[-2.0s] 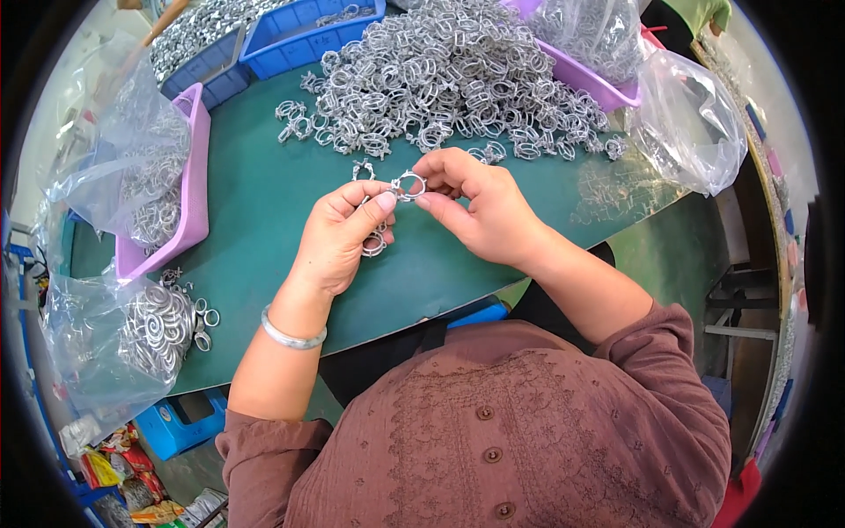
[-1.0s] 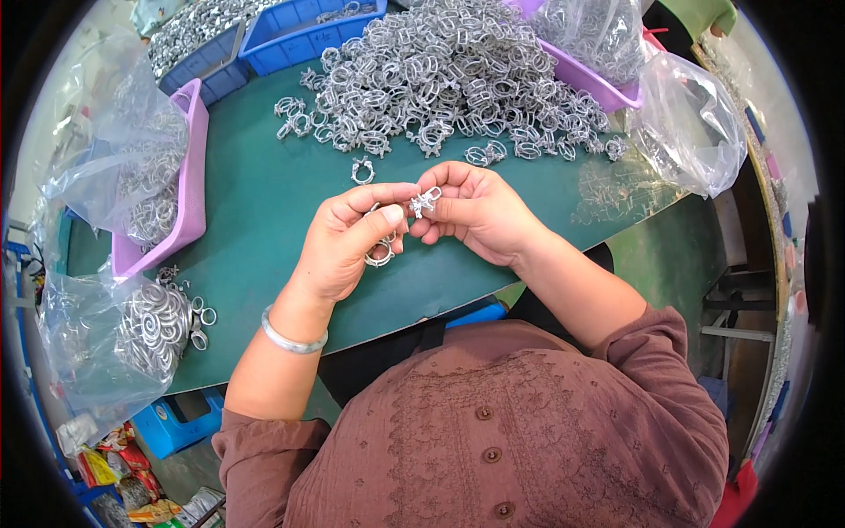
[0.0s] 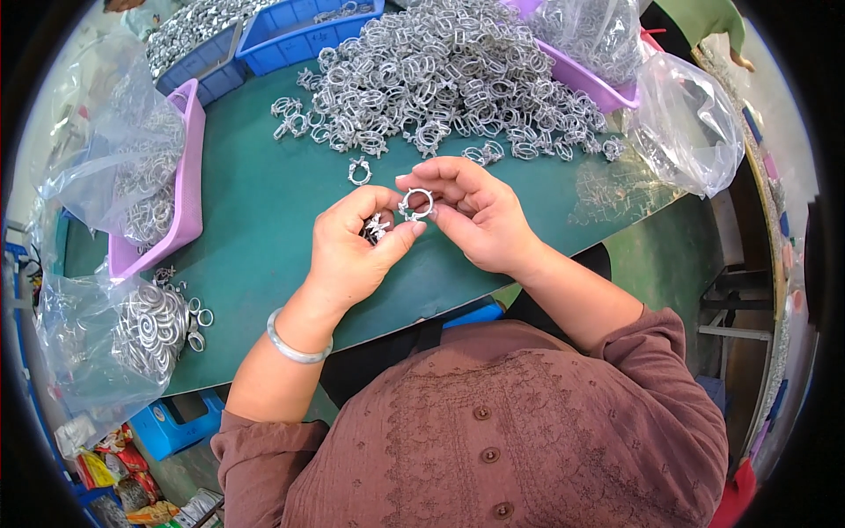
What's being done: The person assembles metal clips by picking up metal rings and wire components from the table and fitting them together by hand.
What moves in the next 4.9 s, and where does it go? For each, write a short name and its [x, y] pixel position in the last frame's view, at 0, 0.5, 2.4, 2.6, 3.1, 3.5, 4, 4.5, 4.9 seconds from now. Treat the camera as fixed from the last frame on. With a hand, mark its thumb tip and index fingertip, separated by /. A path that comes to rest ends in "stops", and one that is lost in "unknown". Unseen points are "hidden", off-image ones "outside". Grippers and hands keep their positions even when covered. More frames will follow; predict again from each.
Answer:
silver metal ring clip: [416, 205] [411, 201] [663, 158] hidden hidden hidden hidden hidden hidden
small bunch of silver ring clips: [375, 228] [373, 225] [357, 201] [326, 177] hidden hidden hidden hidden hidden
silver metal ring clip: [359, 170] [359, 170] [359, 170] [359, 170] [359, 170] [359, 170] [359, 175] [409, 187] [409, 193]
left hand: [417, 228]/[403, 210] [410, 220]/[403, 206] [354, 191]/[365, 166] [324, 170]/[329, 140] [65, 106]/[62, 94] [171, 108]/[170, 86] [364, 191]/[345, 176] [411, 211]/[392, 192] [396, 199]/[401, 181]
right hand: [434, 205]/[419, 172] [433, 205]/[417, 187] [654, 133]/[656, 118] [546, 187]/[544, 174] [521, 194]/[518, 180] [496, 196]/[495, 178] [411, 204]/[405, 184] [420, 186]/[407, 172] [423, 189]/[406, 175]

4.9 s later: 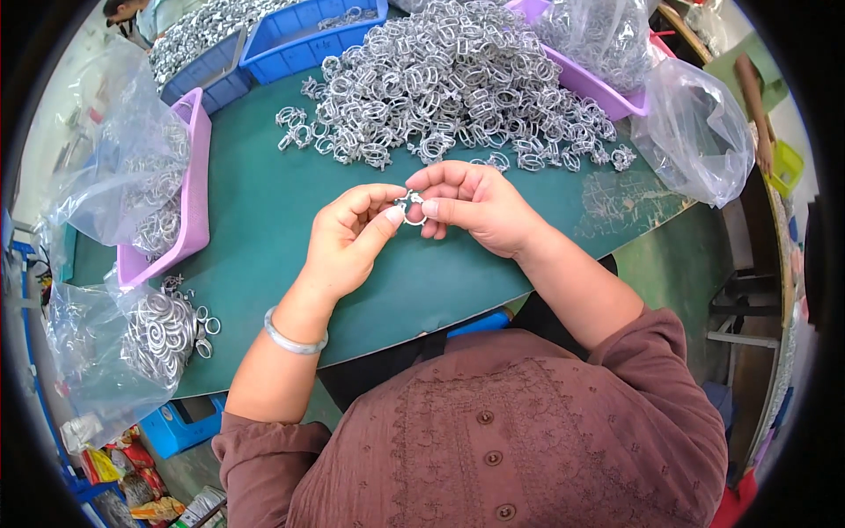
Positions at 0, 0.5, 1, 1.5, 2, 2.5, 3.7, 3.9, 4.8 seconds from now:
silver metal ring clip: [412, 209] [409, 212] [474, 169] hidden hidden hidden hidden hidden hidden
silver metal ring clip: [480, 169] [480, 169] [480, 169] [480, 169] [480, 169] [455, 190] [421, 213] stops
left hand: [399, 214]/[404, 194] [393, 212]/[399, 199] [375, 208]/[378, 187] [380, 212]/[383, 200] [385, 218]/[390, 205] [411, 222]/[416, 201] [402, 210]/[417, 203] stops
right hand: [426, 204]/[410, 188] [422, 215]/[408, 210] [495, 182]/[488, 162] [706, 143]/[712, 129] [502, 177]/[504, 165] [468, 208]/[473, 202] [436, 222]/[428, 203] [436, 220]/[429, 204] [441, 222]/[435, 211]

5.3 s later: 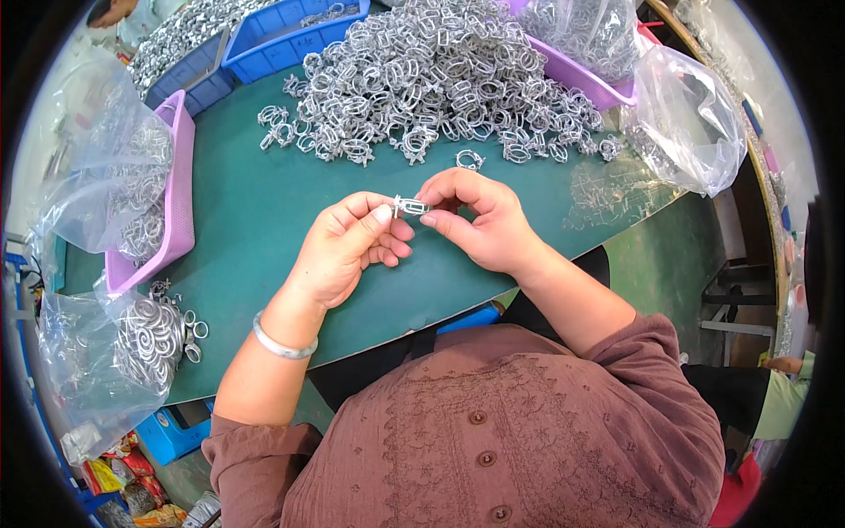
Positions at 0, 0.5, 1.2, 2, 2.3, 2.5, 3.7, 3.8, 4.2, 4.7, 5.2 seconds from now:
silver metal ring clip: [409, 207] [406, 213] [404, 213] [381, 225] [371, 244] [375, 255] stops
silver metal ring clip: [469, 160] [469, 160] [469, 160] [464, 161] [434, 187] [414, 201] [411, 210] stops
left hand: [384, 208]/[400, 208] [389, 212]/[399, 204] [387, 212]/[401, 199] [373, 221]/[397, 190] [386, 213]/[400, 200] [396, 214]/[405, 208] [393, 212]/[402, 221] stops
right hand: [428, 217]/[429, 204] [428, 224]/[431, 214] [427, 224]/[425, 193] [475, 178]/[472, 147] [447, 198]/[443, 161] [427, 218]/[424, 179] [427, 221]/[418, 192] [426, 222]/[421, 194] [425, 225]/[419, 195] [429, 215]/[416, 194] [430, 214]/[415, 199]

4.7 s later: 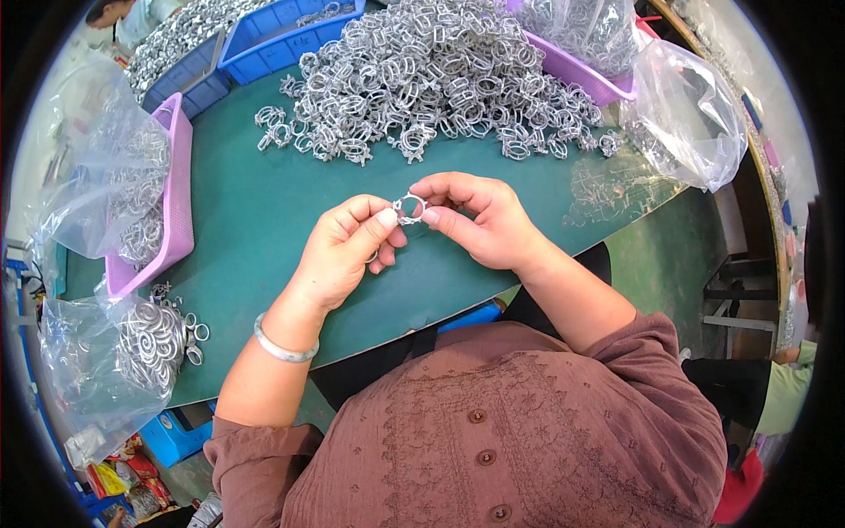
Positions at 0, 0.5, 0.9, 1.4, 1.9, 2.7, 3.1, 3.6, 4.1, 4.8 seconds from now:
silver metal ring clip: [371, 255] [369, 253] [358, 231] [358, 231] [364, 231] [361, 233] [360, 234] [362, 237] [367, 242] [360, 232]
left hand: [389, 210]/[400, 218] [387, 208]/[398, 221] [395, 220]/[399, 202] [397, 222]/[398, 200] [402, 232]/[400, 202] [395, 229]/[395, 197] [397, 230]/[397, 197] [399, 231]/[399, 204] [399, 231]/[402, 207] [399, 229]/[395, 201]

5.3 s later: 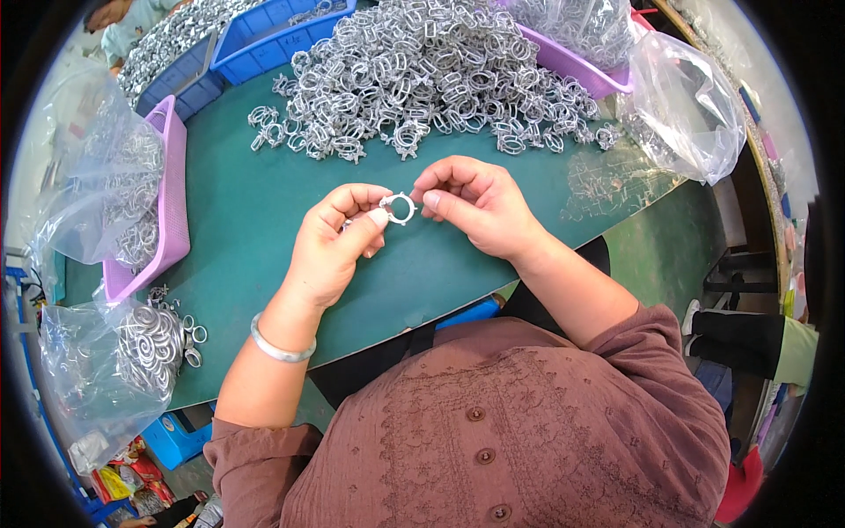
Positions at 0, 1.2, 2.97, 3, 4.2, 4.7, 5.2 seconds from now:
silver metal ring clip: [349, 226] [372, 248] [366, 245] [366, 245] [360, 232] [356, 231] [368, 244]
silver metal ring clip: hidden [386, 218] [408, 213] [408, 213] [400, 207] [396, 205] [389, 197]
left hand: [382, 212]/[389, 198] [386, 219]/[395, 211] [372, 203]/[384, 220] [373, 204]/[384, 220] [395, 229]/[392, 204] [391, 224]/[391, 201] [371, 204]/[394, 211]
right hand: [428, 199]/[419, 186] [416, 234]/[404, 223] [415, 217]/[407, 203] [415, 216]/[407, 203] [418, 218]/[408, 183] [419, 215]/[410, 181] [422, 212]/[410, 183]

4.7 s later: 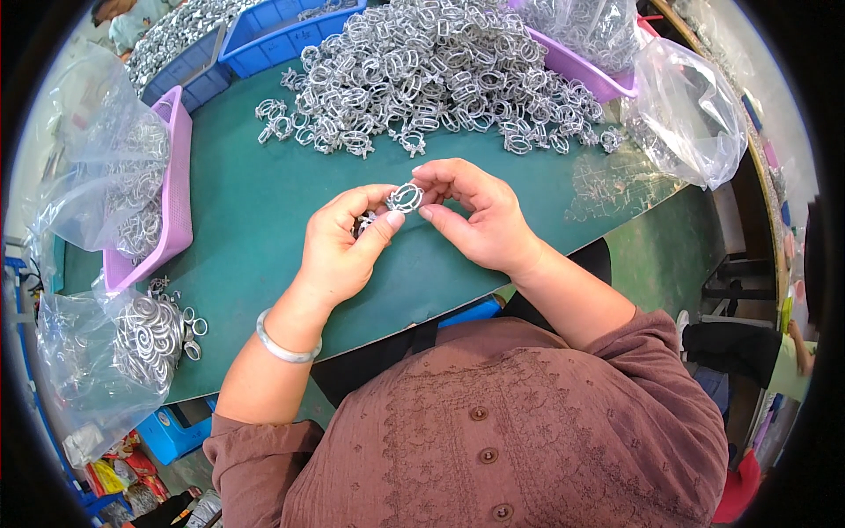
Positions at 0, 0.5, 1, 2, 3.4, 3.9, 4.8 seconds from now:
silver metal ring clip: [363, 224] [375, 237] [373, 237] [344, 207] [362, 215] stops
silver metal ring clip: [404, 199] [396, 191] [390, 188] hidden hidden hidden hidden
silver metal ring clip: hidden hidden hidden [422, 150] [409, 198] stops
left hand: [398, 218]/[399, 196] [379, 197]/[401, 206] [371, 193]/[399, 205] [328, 193]/[358, 172] [394, 211]/[395, 204] [393, 220]/[389, 196] [393, 214]/[392, 194]
right hand: [427, 210]/[419, 176] [430, 207]/[419, 177] [431, 205]/[418, 178] [434, 159]/[431, 148] [428, 202]/[417, 171] [428, 209]/[418, 181] [428, 210]/[416, 187]

